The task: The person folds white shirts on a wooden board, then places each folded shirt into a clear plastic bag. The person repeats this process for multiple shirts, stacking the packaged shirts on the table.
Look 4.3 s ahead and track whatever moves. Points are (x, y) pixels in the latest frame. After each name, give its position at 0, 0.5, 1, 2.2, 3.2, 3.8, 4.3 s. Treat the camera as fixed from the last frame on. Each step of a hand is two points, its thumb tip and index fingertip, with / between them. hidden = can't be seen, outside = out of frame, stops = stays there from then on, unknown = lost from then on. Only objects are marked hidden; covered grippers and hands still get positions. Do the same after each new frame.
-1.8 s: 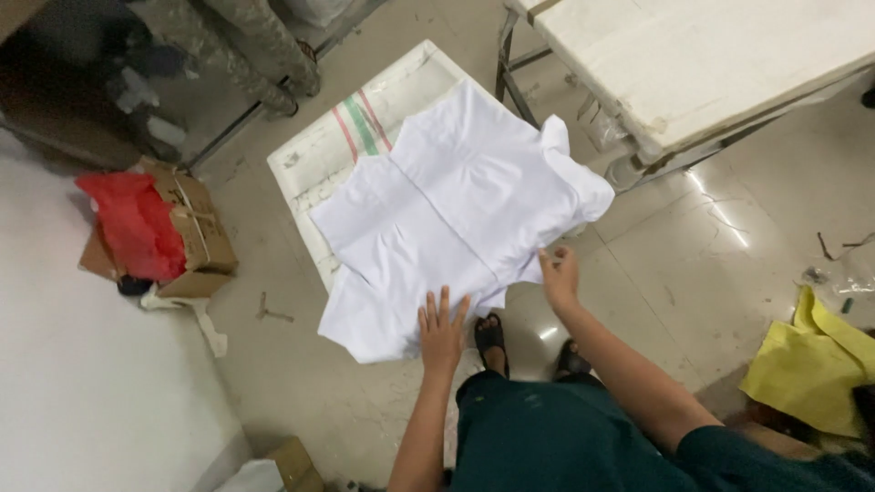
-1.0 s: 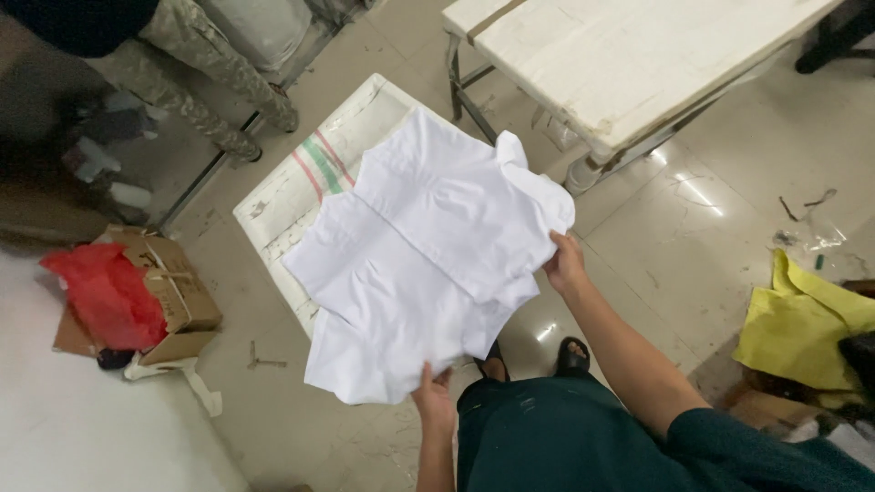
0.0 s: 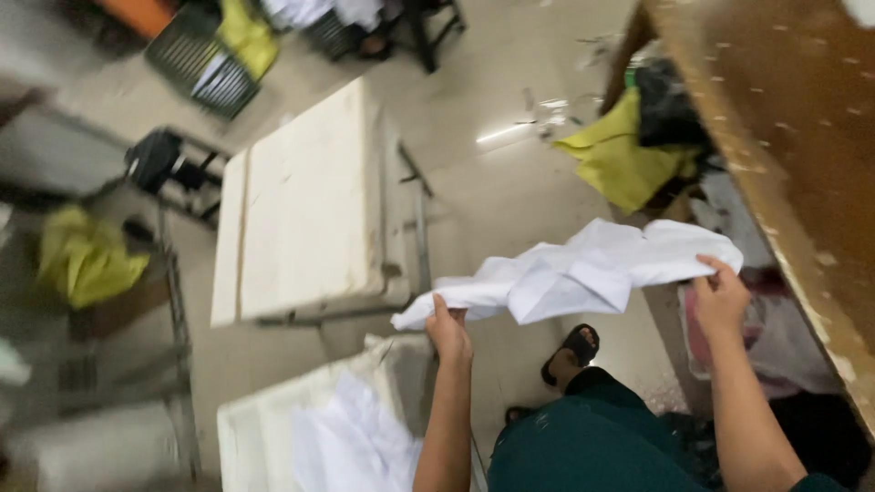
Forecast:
white collared shirt: (571, 273) (681, 306) (830, 421) (854, 191) outside outside outside
left hand: (434, 297)/(445, 296) (607, 214)/(601, 205) (830, 226)/(823, 232) outside outside outside outside
right hand: (697, 275)/(696, 259) (823, 379)/(836, 373) outside outside outside outside outside

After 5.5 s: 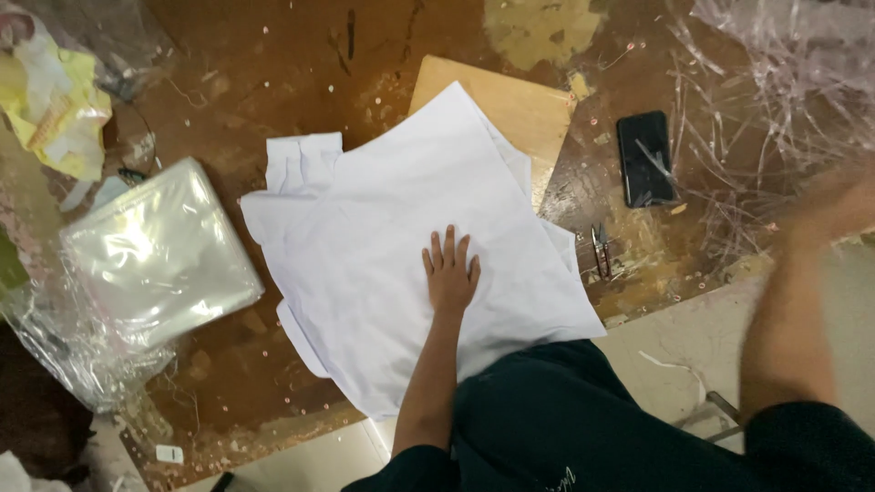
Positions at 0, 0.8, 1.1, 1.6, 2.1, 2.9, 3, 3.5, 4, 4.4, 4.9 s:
square wooden folding board: (492, 126) (492, 126) (492, 126) (492, 126) (492, 126) (498, 115) (500, 105) (524, 106) (523, 64) (364, 296) (352, 301)
left hand: (476, 259)/(466, 236) (455, 210)/(440, 187) (454, 209)/(440, 186) (450, 210)/(437, 186) (451, 212)/(439, 188) (381, 354)/(359, 342) (379, 366)/(359, 354) (374, 385)/(356, 371) (311, 419)/(292, 411) (287, 410)/(281, 395) (297, 399)/(285, 385)
right hand: (851, 161)/outside (497, 139)/(499, 138) (586, 81)/(593, 76) (525, 137)/(536, 134) (542, 141)/(548, 140) (541, 115)/(553, 90) (537, 127)/(557, 90) (563, 153)/(591, 135) (560, 86)/(577, 81) (363, 245)/(377, 231) (413, 380)/(411, 358)

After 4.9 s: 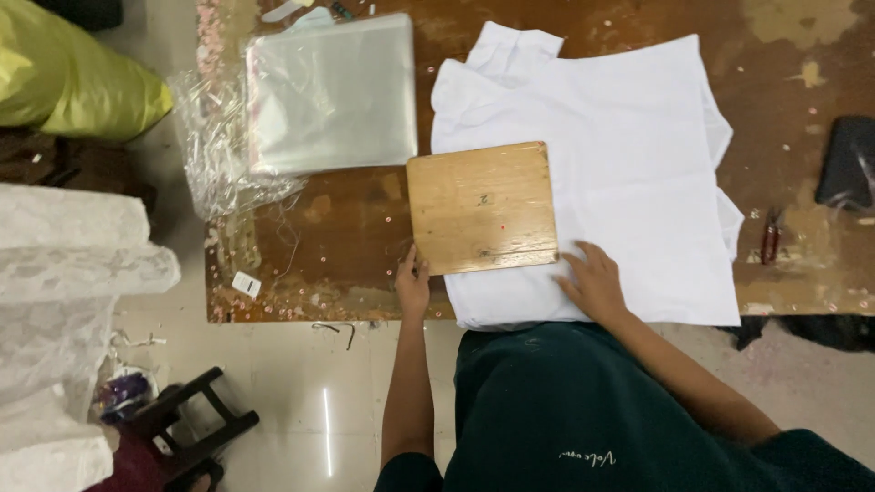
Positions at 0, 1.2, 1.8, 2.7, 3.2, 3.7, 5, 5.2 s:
white collared shirt: (585, 184) (584, 187) (588, 159) (584, 160) (584, 154) (574, 155) (569, 201) (569, 199)
left hand: (422, 262)/(411, 248) (493, 319)/(485, 314) (459, 209)/(454, 200) (512, 239)/(509, 232) (517, 222)/(524, 198) (479, 124)/(469, 106) (463, 210)/(458, 209) (470, 208)/(459, 204)
right hand: (559, 276)/(565, 255) (707, 299)/(684, 309) (689, 217)/(680, 211) (684, 229)/(710, 216) (596, 227)/(601, 202) (637, 130)/(652, 107) (708, 185)/(706, 173) (702, 194)/(699, 183)

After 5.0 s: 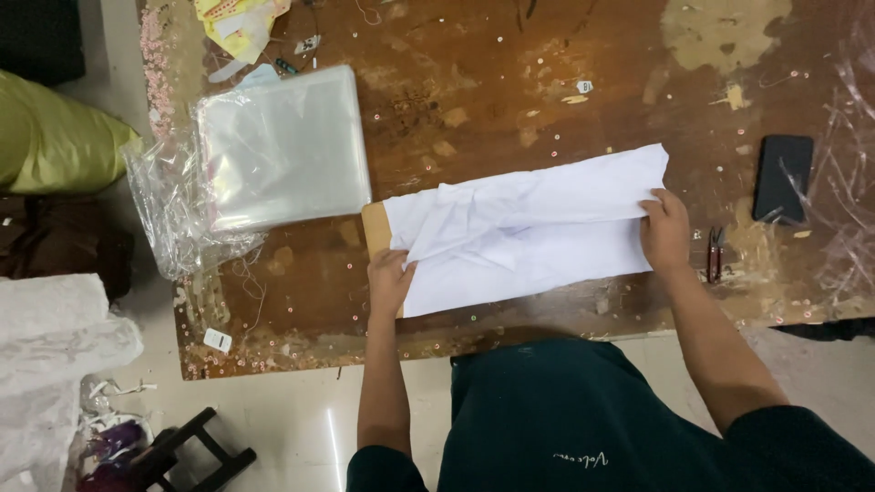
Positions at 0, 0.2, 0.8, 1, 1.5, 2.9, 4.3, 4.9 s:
white collared shirt: (526, 232) (527, 230) (539, 249) (543, 257) (537, 254) (467, 251) (480, 241) (479, 224)
square wooden folding board: (380, 239) (380, 239) (380, 239) (380, 239) (380, 239) (388, 243) (542, 307) (530, 292)
left hand: (416, 260)/(411, 258) (422, 258)/(412, 253) (455, 212)/(438, 192) (465, 211)/(452, 189) (587, 288)/(593, 261) (421, 300)/(426, 296) (476, 321)/(464, 314) (464, 295)/(457, 294)
right hand: (649, 216)/(646, 206) (646, 224)/(643, 213) (607, 206)/(630, 178) (615, 238)/(644, 214) (663, 231)/(675, 208) (440, 200)/(420, 173) (549, 233)/(555, 223) (538, 205)/(545, 201)

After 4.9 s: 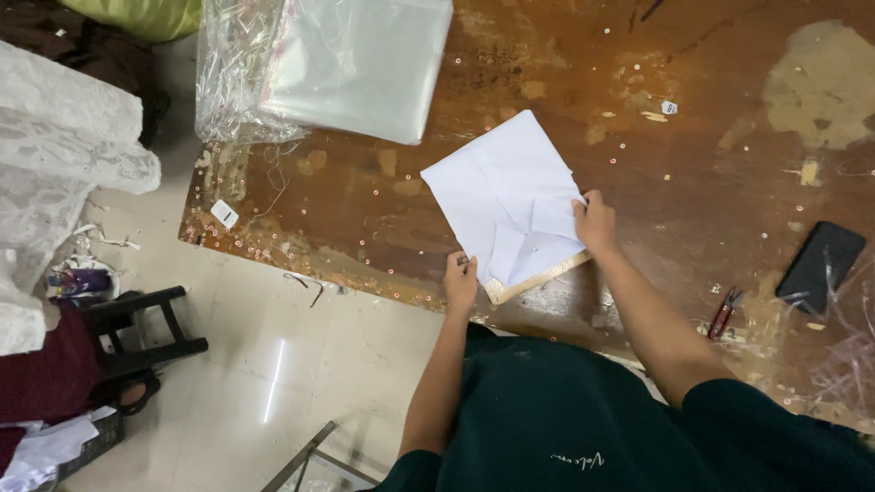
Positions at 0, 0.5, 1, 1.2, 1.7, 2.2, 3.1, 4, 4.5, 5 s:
white collared shirt: (509, 202) (524, 225) (527, 221) (527, 221) (527, 221) (527, 221) (531, 222) (533, 215) (521, 224) (516, 230)
square wooden folding board: (536, 279) (554, 299) (583, 284) (583, 284) (583, 284) (583, 284) (574, 290) (707, 343) (746, 172) (738, 133)
red-handled thread snips: (723, 314) (723, 314) (710, 305) (710, 298) (539, 195) (513, 187) (692, 238) stops
left hand: (473, 258)/(465, 256) (475, 246)/(467, 248) (504, 176)/(501, 180) (500, 168)/(497, 177) (499, 166)/(494, 172) (500, 162)/(495, 168) (518, 193)/(519, 172) (564, 232)/(572, 204) (552, 289)/(555, 263) (504, 275)/(474, 270)
right hand: (577, 200)/(584, 200) (599, 231)/(607, 219) (701, 310)/(708, 321) (695, 300)/(696, 305) (537, 195)/(542, 190) (512, 185)/(518, 185) (582, 288)/(576, 294) (753, 405)/(752, 401) (752, 241)/(743, 240) (566, 234)/(580, 227)

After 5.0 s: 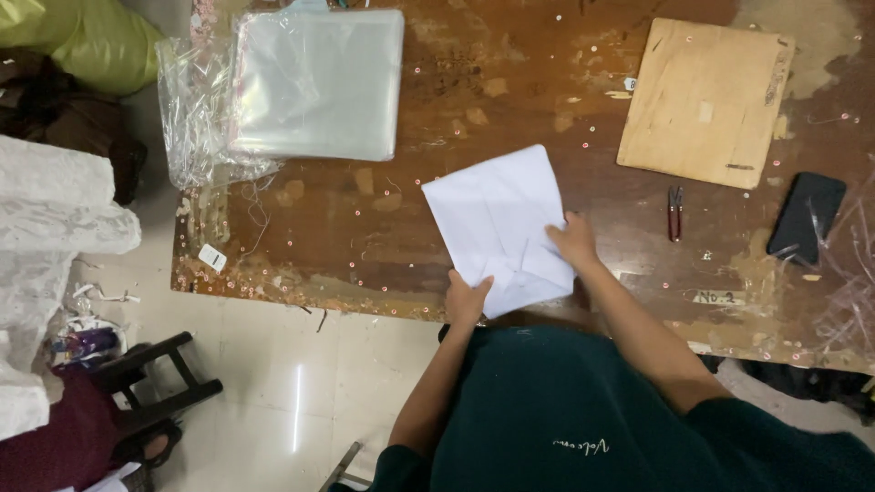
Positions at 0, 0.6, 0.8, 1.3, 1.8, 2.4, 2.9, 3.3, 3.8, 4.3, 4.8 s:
white collared shirt: (502, 230) (519, 212) (519, 220) (525, 215) (552, 217) (623, 269) (580, 282) (561, 273) (519, 198) (511, 211) (511, 205)
clear plastic bag: hidden hidden hidden (312, 71) (424, 120) (465, 209) (467, 193) (488, 193) (513, 199) (514, 214) (512, 209)
left hand: (493, 278)/(464, 277) (529, 266)/(524, 247) (497, 235)/(499, 224) (373, 132)/(365, 128) (427, 200)/(423, 195) (516, 286)/(515, 261) (523, 226)/(539, 216) (538, 271)/(559, 259) (583, 323)/(608, 304) (488, 264)/(470, 240) (502, 239)/(488, 216)
right hand: (549, 227)/(563, 218) (504, 228)/(515, 224) (508, 224)/(521, 224) (514, 210)/(530, 217) (547, 220)/(559, 227) (610, 278)/(624, 290) (589, 317)/(588, 303) (561, 295)/(561, 281) (507, 225)/(519, 214) (491, 289)/(486, 259) (553, 268)/(559, 239)

